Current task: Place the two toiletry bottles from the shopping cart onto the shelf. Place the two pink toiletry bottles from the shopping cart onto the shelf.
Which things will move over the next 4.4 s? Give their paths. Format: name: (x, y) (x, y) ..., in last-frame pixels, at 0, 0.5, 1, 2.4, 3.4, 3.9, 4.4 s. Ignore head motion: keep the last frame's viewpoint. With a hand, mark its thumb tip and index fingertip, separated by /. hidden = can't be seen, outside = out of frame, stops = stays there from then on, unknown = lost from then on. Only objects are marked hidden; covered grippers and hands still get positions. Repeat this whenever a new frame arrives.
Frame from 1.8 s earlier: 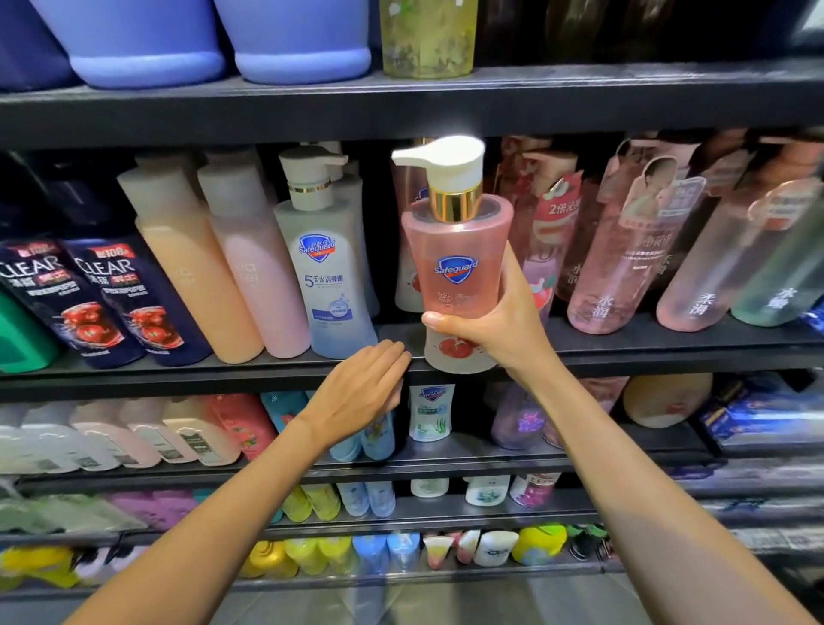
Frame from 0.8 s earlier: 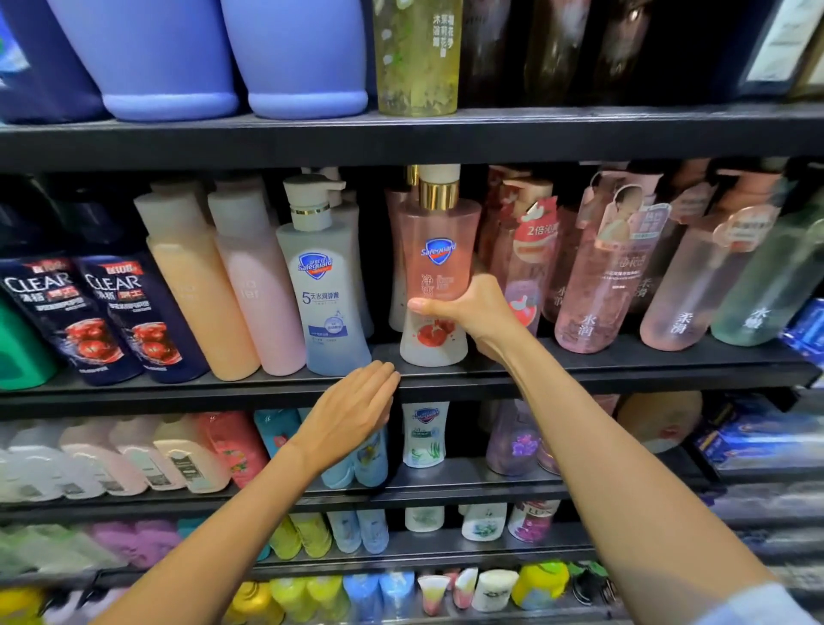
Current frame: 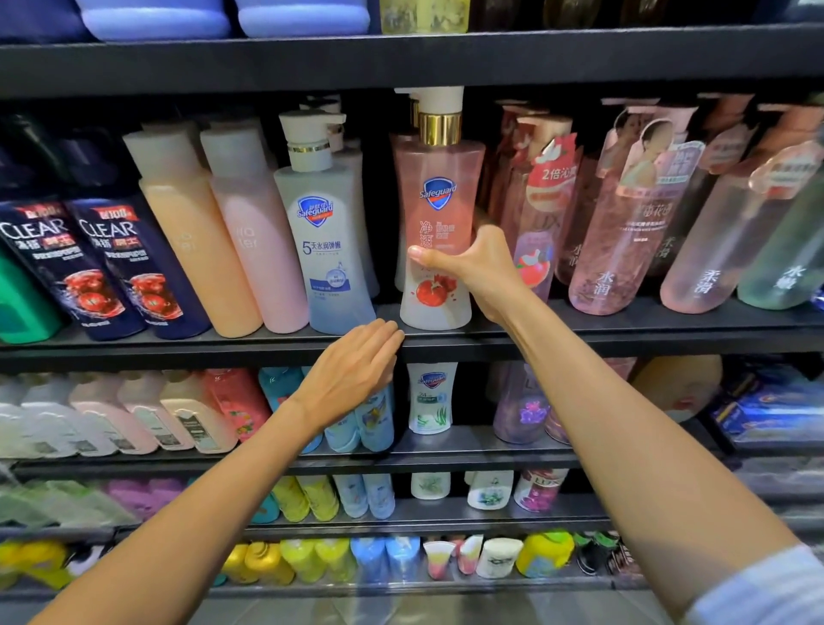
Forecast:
pink Safeguard pump bottle with gold collar: (438, 225) (430, 219) (426, 220) (425, 225) (353, 274) stops
left hand: (391, 348)/(393, 329) (392, 349)/(393, 328) (392, 349)/(392, 327) (391, 352)/(392, 327) outside outside outside
right hand: (411, 254)/(429, 236) (405, 286)/(440, 250) (406, 285)/(438, 251) (406, 287)/(429, 255) outside unknown

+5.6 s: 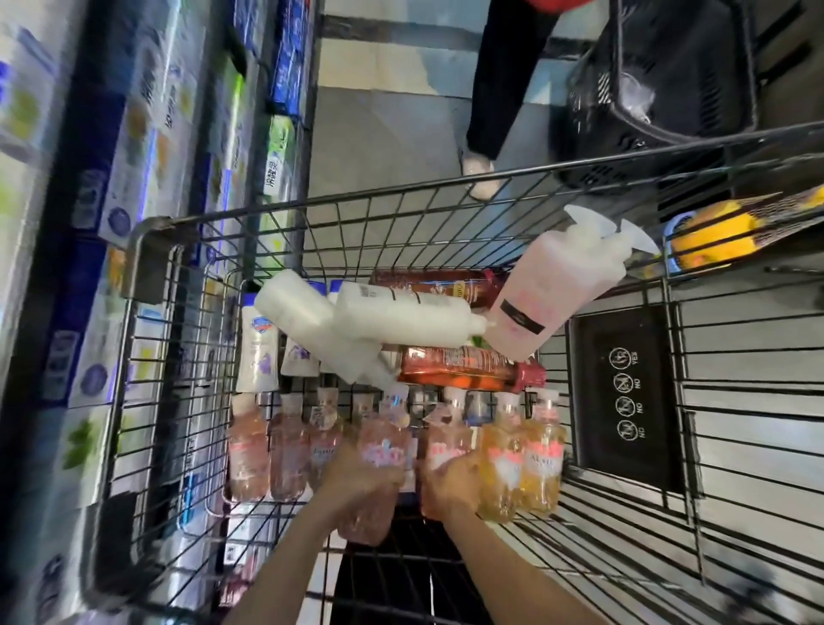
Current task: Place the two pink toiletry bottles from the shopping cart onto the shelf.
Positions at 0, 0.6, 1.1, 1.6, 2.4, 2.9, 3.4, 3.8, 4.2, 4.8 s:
clear pink floral Kustie pump bottle: (379, 470) (311, 475) outside hidden hidden hidden hidden hidden hidden hidden
clear pink floral Kustie pump bottle: (445, 457) (428, 475) outside hidden hidden hidden hidden hidden hidden hidden
left hand: (403, 476)/(393, 465) (336, 451)/(311, 419) outside unknown
right hand: (417, 458)/(470, 458) (410, 493)/(412, 446) outside/(171, 566) unknown

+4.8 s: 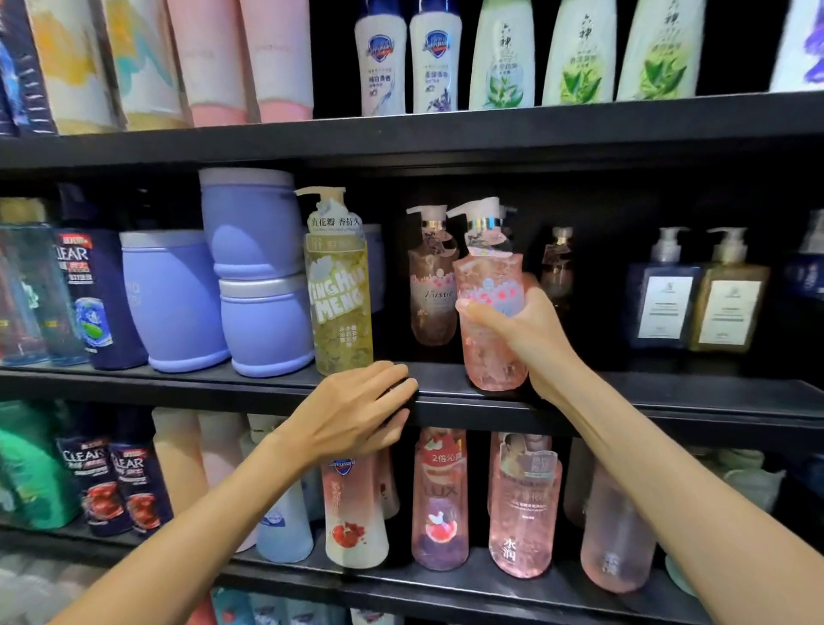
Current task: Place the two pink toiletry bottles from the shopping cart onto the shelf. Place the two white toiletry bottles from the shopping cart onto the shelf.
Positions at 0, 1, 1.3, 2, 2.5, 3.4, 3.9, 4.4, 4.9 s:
clear pink floral Kustie pump bottle: (491, 309) (450, 307) (430, 297) (433, 292) (432, 290) (426, 293) hidden hidden hidden
left hand: (405, 402)/(407, 384) (403, 406)/(399, 392) (403, 408)/(402, 390) (403, 405)/(402, 390) (402, 405)/(400, 388) outside outside outside outside
right hand: (457, 303)/(478, 292) (417, 312)/(457, 284) (400, 305)/(444, 308) (404, 297)/(445, 286) (404, 313)/(447, 294) outside unknown

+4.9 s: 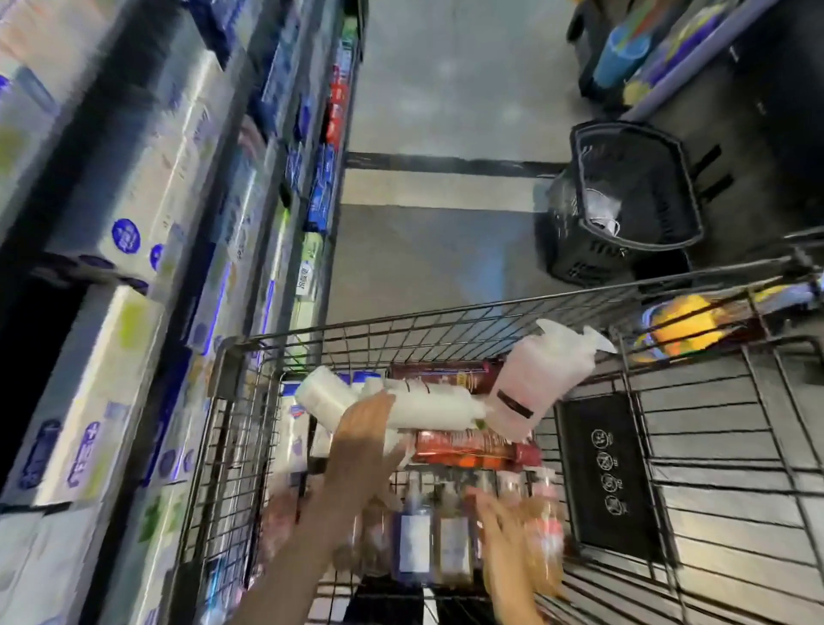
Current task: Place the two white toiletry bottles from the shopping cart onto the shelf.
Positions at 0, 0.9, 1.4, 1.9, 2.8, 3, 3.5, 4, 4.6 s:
tall white pump bottle: (427, 405) (344, 469) (220, 496) (226, 505) (259, 621) outside hidden hidden outside
tall white pump bottle: (332, 399) (332, 399) (340, 424) (349, 452) (439, 511) (446, 519) outside outside outside
left hand: (404, 452)/(394, 404) (364, 458)/(367, 454) (224, 481)/(242, 473) (231, 493)/(249, 479) (261, 624)/(294, 558) outside unknown
right hand: (474, 495)/(460, 490) (434, 500)/(423, 496) unknown

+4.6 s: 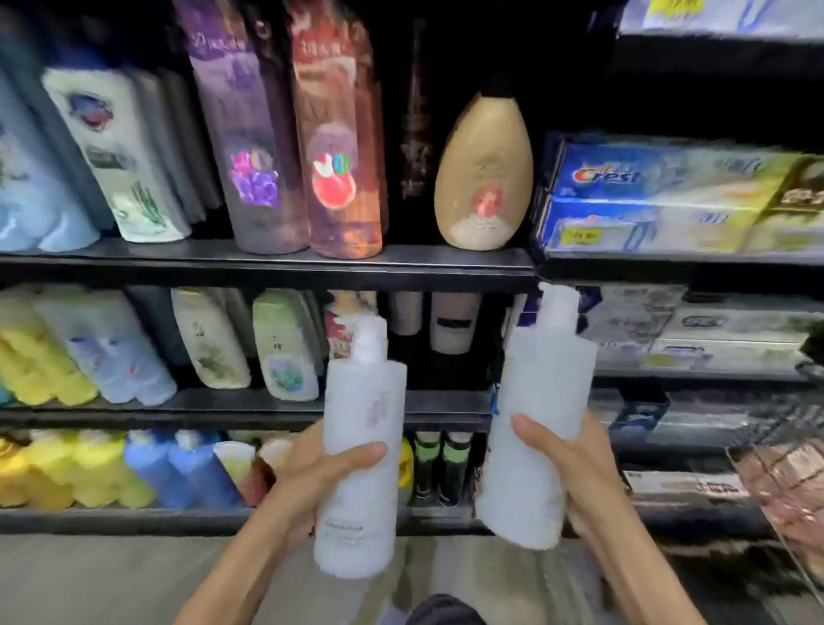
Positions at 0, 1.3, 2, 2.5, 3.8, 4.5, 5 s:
tall white pump bottle: (359, 457) (433, 346) (417, 327) (414, 325) (399, 298) stops
tall white pump bottle: (537, 432) (510, 428) (504, 420) (493, 427) (428, 358) (415, 357) (412, 353)
left hand: (392, 461)/(377, 425) (446, 364)/(425, 345) (417, 364)/(397, 334) (422, 356)/(390, 328) (395, 426)/(394, 410) stops
right hand: (516, 432)/(521, 397) (498, 428)/(503, 396) (489, 426)/(498, 392) (480, 430)/(488, 399) (410, 387)/(444, 357) (401, 387)/(432, 354) (400, 382)/(427, 353)

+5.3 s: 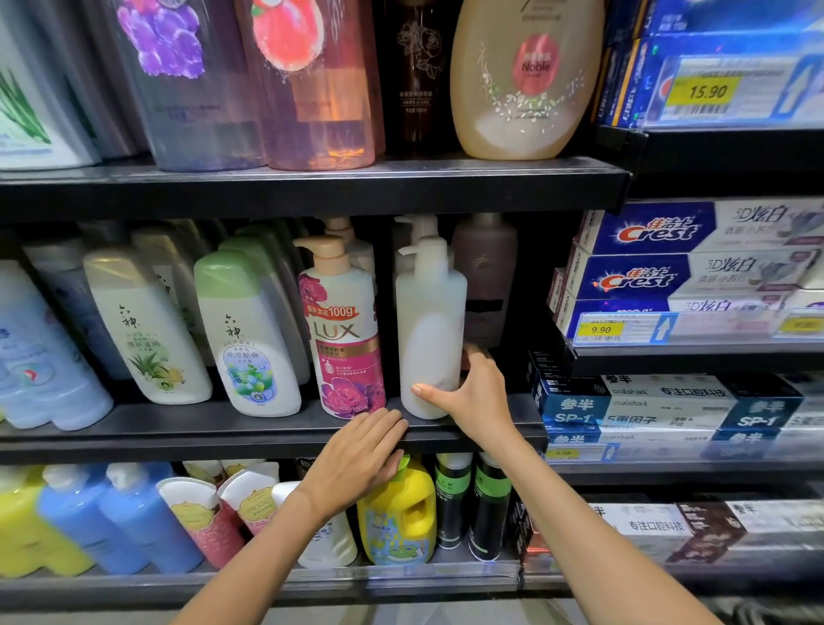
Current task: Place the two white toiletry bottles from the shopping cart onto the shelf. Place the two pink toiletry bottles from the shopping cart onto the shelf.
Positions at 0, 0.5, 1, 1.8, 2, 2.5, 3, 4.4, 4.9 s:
left hand: (402, 447)/(402, 421) (401, 446)/(402, 422) (403, 446)/(402, 422) (401, 452)/(403, 427) (399, 449)/(402, 423) (368, 288)/(416, 263) unknown
right hand: (412, 384)/(455, 346) (407, 379)/(460, 353) (409, 386)/(452, 341) (405, 386)/(459, 349) (454, 394)/(476, 367) (686, 427)/(619, 371) unknown

